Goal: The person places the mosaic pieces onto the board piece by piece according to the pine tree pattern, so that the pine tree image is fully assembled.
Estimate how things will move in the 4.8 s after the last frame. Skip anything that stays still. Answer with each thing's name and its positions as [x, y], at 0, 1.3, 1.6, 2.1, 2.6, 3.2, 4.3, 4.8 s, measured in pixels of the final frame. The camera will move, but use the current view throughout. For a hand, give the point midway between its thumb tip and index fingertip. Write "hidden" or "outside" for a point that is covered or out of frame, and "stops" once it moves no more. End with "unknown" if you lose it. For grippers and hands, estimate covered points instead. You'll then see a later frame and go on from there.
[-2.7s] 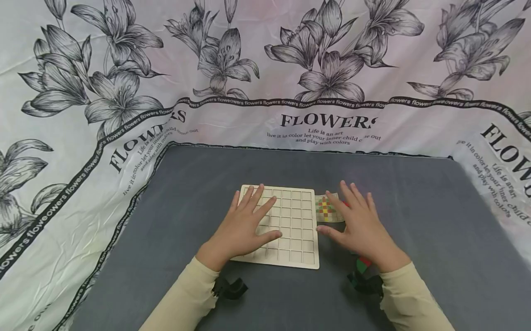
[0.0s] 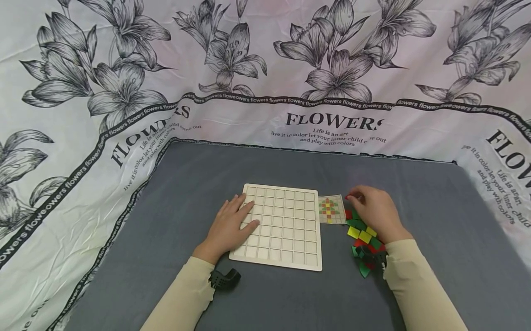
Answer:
red triangle tile: [347, 198] [288, 190] [282, 189] [279, 193] stops
right hand: [351, 197] [290, 189] [283, 191] [282, 194] [282, 194] [284, 196] [297, 201] [315, 202]

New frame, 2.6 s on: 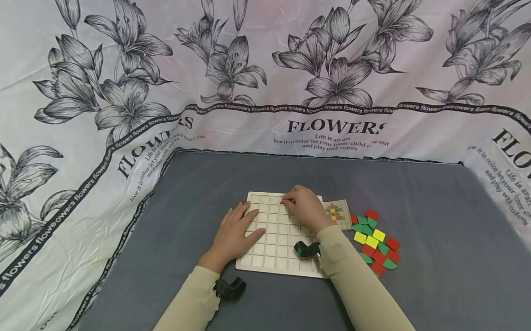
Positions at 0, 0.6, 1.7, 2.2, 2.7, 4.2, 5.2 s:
red square tile: [354, 219] [354, 219] [354, 219] hidden hidden [354, 217] [343, 205]
right hand: [286, 201] [288, 203] [301, 208] [319, 209] [340, 212] [353, 219] [346, 205]

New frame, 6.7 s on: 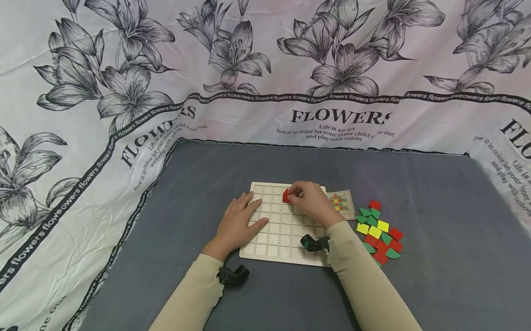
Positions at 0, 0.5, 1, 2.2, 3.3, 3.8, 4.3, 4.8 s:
right hand: [291, 196] [290, 197] [291, 198] [296, 200] [342, 195] [357, 207] [361, 218] [360, 221]

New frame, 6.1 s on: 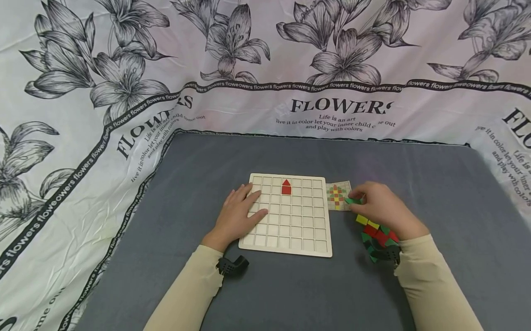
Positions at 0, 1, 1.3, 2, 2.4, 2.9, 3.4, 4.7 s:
green quarter-circle tile: [350, 200] [305, 193] [296, 191] [276, 187] stops
right hand: [351, 203] [307, 194] [297, 192] [278, 188] [278, 190] [278, 191] [278, 192] [292, 188]

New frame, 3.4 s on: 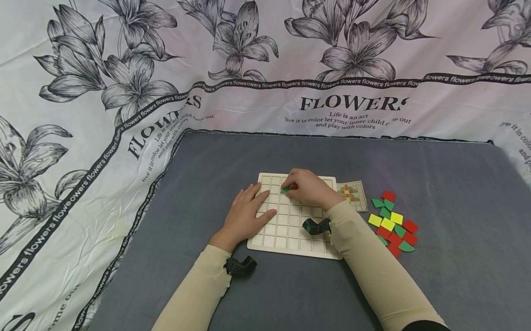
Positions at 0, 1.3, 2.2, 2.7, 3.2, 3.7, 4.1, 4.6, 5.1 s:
right hand: [287, 192] [302, 188] [338, 189] [359, 193] [374, 200] [375, 204] [375, 203] [376, 204] [376, 196]

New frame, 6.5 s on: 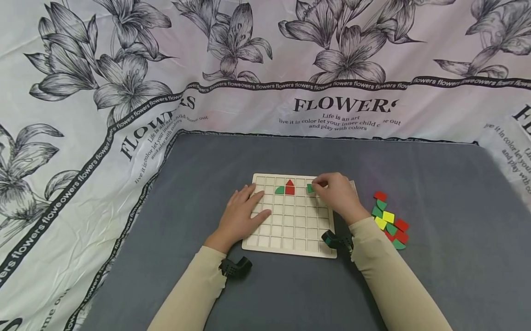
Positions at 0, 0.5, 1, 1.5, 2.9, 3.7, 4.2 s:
green quarter-circle tile: [310, 188] [302, 191] stops
right hand: [316, 184] [308, 187] [306, 189] [303, 191] [340, 191] [364, 219] [366, 223]

